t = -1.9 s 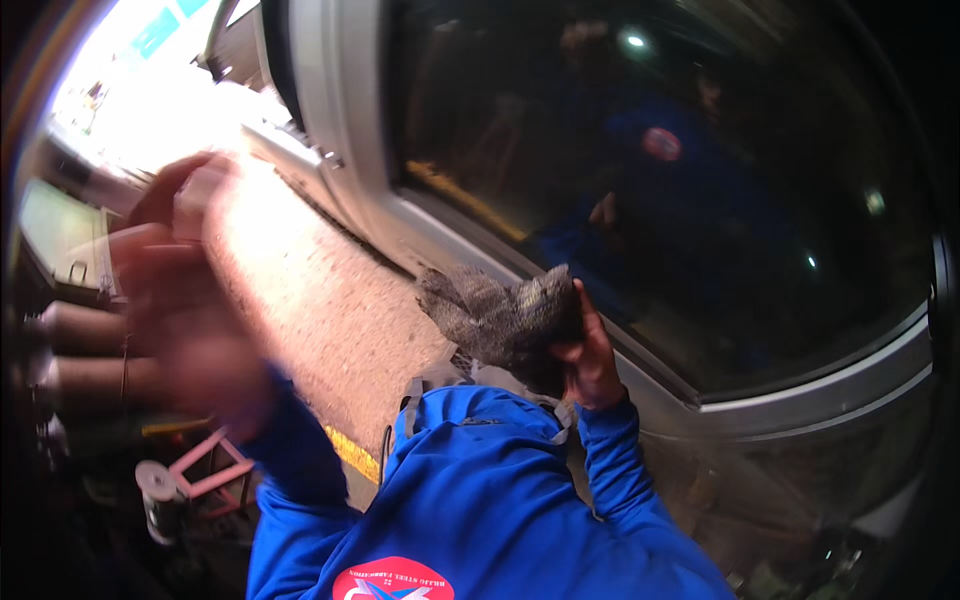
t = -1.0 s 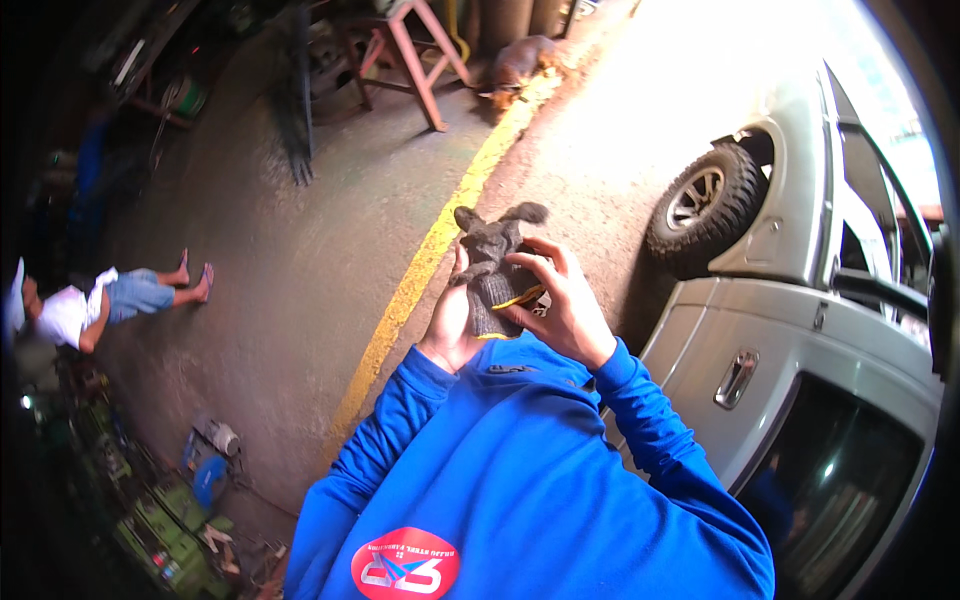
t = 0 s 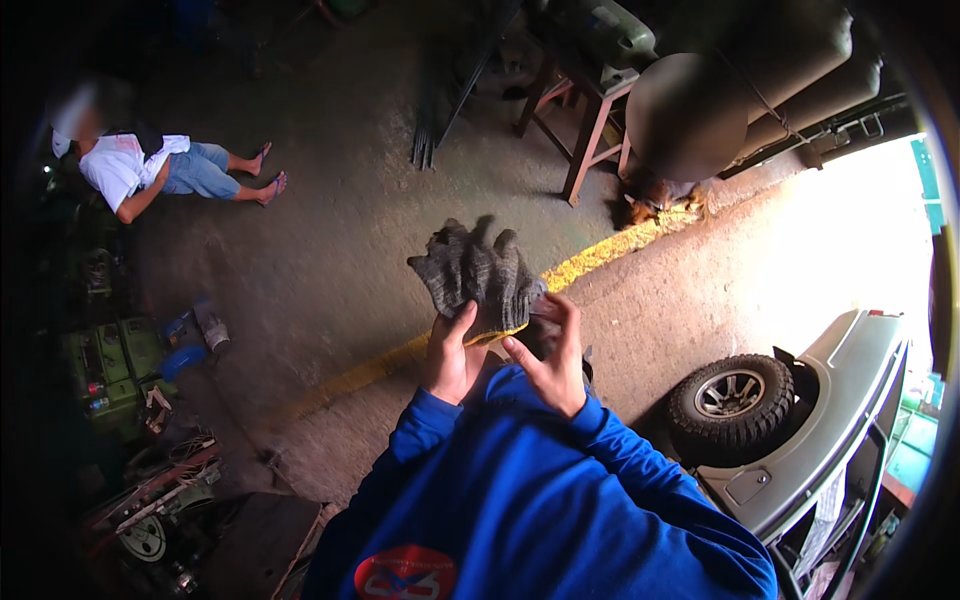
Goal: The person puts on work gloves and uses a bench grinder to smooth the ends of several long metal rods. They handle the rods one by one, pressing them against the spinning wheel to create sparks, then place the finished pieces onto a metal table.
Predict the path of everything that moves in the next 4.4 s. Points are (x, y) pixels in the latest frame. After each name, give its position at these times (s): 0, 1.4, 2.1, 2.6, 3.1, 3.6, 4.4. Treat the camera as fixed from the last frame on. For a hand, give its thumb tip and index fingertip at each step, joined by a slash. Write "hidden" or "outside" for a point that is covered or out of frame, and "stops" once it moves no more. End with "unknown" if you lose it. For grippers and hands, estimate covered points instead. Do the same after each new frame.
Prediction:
left hand: (472, 301)/(478, 280) (394, 163)/(397, 166) (390, 147)/(391, 146) (382, 136)/(381, 133) (394, 141)/(391, 134) (393, 115)/(379, 106) (402, 114)/(403, 109)
right hand: (506, 339)/(544, 296) (386, 168)/(387, 159) (422, 114)/(417, 105) (415, 107)/(408, 100) (412, 90)/(419, 74) (421, 53)/(411, 37) (426, 145)/(436, 133)

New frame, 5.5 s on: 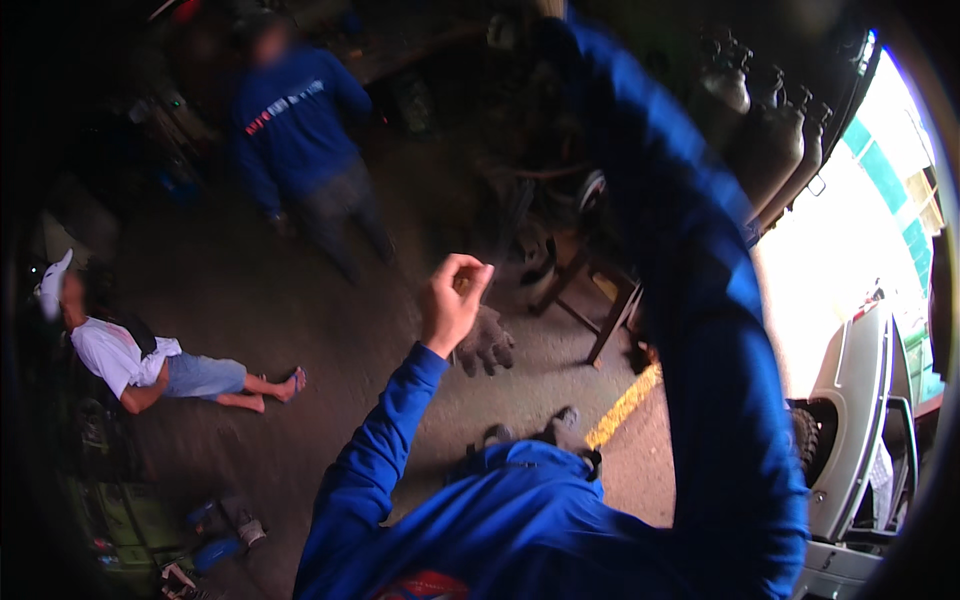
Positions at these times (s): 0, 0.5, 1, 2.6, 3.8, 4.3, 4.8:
left hand: (488, 267)/(479, 270) (445, 285)/(444, 281) (501, 318)/(504, 319) (449, 395)/(450, 391) (510, 364)/(529, 356) (525, 351)/(520, 349) (520, 343)/(518, 325)
right hand: (522, 39)/(527, 28) (365, 55)/(359, 18) (465, 303)/(447, 275) (658, 482)/(663, 474) (566, 348)/(546, 353) (569, 334)/(550, 329) (554, 348)/(539, 340)

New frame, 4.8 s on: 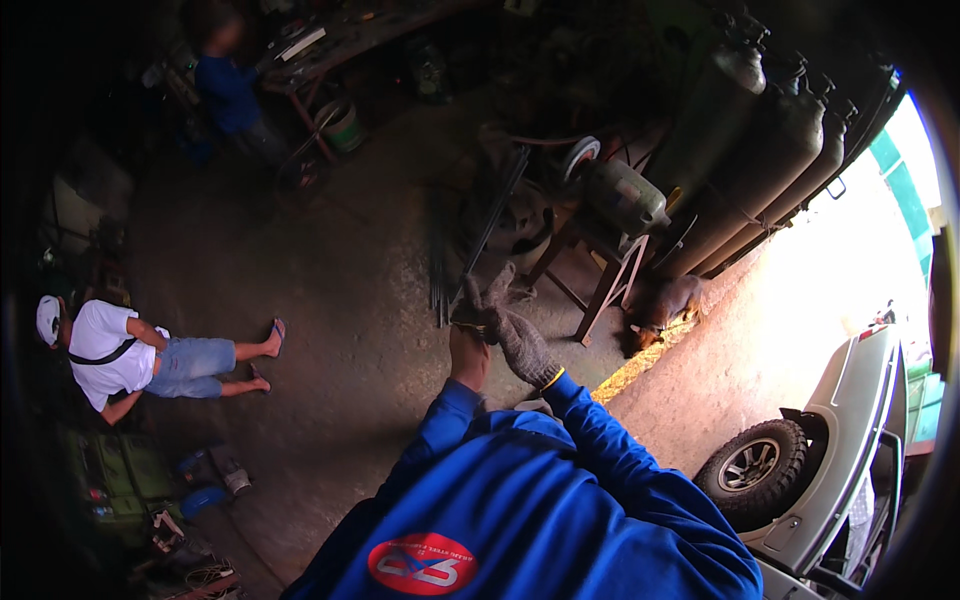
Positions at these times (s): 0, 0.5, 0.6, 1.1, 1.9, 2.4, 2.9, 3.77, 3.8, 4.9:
left hand: (472, 316)/(474, 297) (451, 286)/(469, 271) (445, 273)/(476, 256) (414, 263)/(448, 240) (359, 227)/(416, 193) (350, 221)/(397, 191) (362, 236)/(427, 204) (402, 185)/(361, 161) (415, 188)/(364, 160) (190, 109)/(273, 6)
right hand: (494, 325)/(488, 315) (485, 324)/(478, 307) (484, 320)/(478, 304) (474, 316)/(467, 306) (446, 313)/(438, 291) (460, 296)/(454, 283) (430, 291)/(430, 274) (402, 274)/(403, 292) (398, 277)/(402, 295) (457, 274)/(447, 252)

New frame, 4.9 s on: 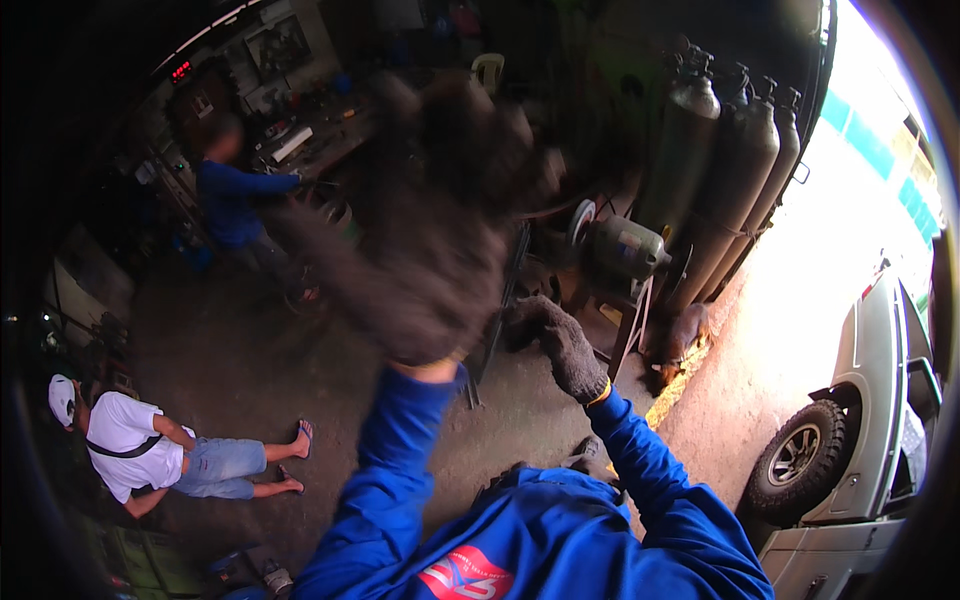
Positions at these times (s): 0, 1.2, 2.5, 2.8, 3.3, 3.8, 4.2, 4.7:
left hand: (294, 183)/(389, 94) (451, 488)/(458, 493) (301, 380)/(306, 391) (301, 335)/(304, 344) (304, 337)/(306, 344) (349, 307)/(349, 318) (378, 297)/(374, 308) (402, 236)/(401, 240)
right hand: (528, 332)/(509, 317) (655, 500)/(661, 507) (449, 364)/(461, 354) (398, 327)/(414, 310) (406, 304)/(415, 317) (447, 301)/(455, 323) (425, 232)/(437, 240) (480, 178)/(491, 184)

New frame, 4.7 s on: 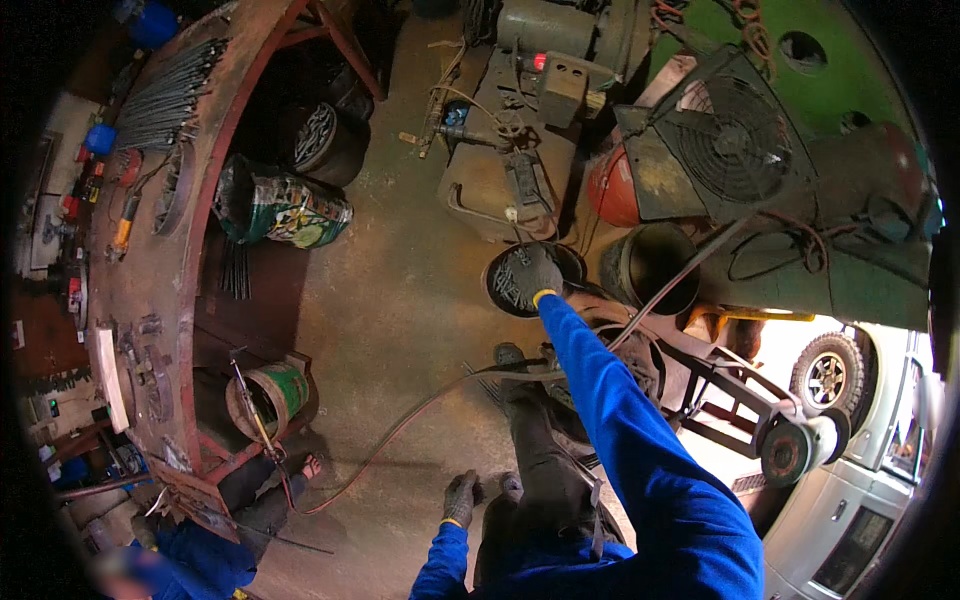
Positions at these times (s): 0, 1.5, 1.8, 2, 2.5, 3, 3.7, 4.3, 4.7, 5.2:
long ribbed steel rod: hidden hidden hidden hidden hidden hidden hidden (650, 447) (671, 516) outside
left hand: (472, 474)/(478, 482) (458, 468)/(464, 474) (454, 465)/(459, 470) (457, 457)/(462, 463) (454, 452)/(462, 459) (469, 494)/(467, 496) (465, 549)/(468, 555) (547, 591)/(552, 591) (610, 597)/(608, 595) outside
right hand: (514, 259)/(533, 255) (534, 160)/(543, 155) (542, 159)/(547, 156) (549, 163)/(554, 160) (515, 159)/(538, 157) (501, 379)/(517, 362) (630, 500)/(633, 504) (648, 410)/(655, 389) (665, 509)/(662, 502) outside

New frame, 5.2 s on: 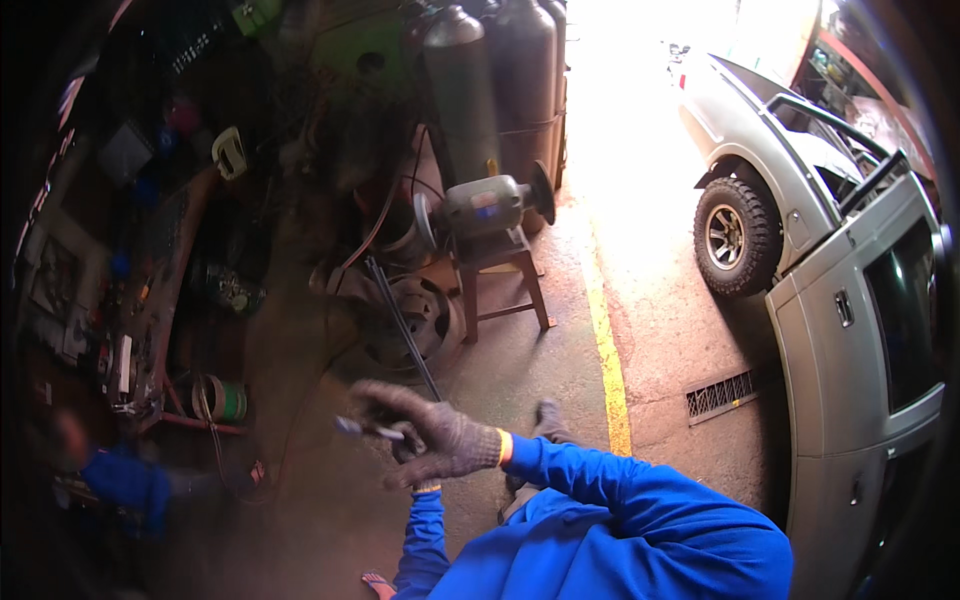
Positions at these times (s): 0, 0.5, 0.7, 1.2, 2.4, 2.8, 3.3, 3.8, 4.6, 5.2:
long ribbed steel rod: (393, 435) (613, 332) (669, 346) (669, 302) (681, 276) (669, 265) (685, 277) (679, 253) (677, 263) (693, 287)
left hand: (409, 419)/(413, 427) (594, 276)/(617, 295) (631, 291)/(648, 294) (602, 248)/(608, 258) (587, 237)/(596, 245) (569, 231)/(584, 237) (596, 239)/(604, 246) (580, 216)/(580, 233) (618, 223)/(626, 235) (693, 203)/(695, 222)
right hand: (401, 480)/(380, 398) (687, 420)/(685, 416) (742, 445)/(734, 450) (766, 373)/(757, 390) (788, 319)/(775, 313) (778, 304)/(770, 307) (788, 314)/(787, 323) (797, 300)/(790, 281) (798, 323)/(795, 311) (747, 368)/(746, 370)

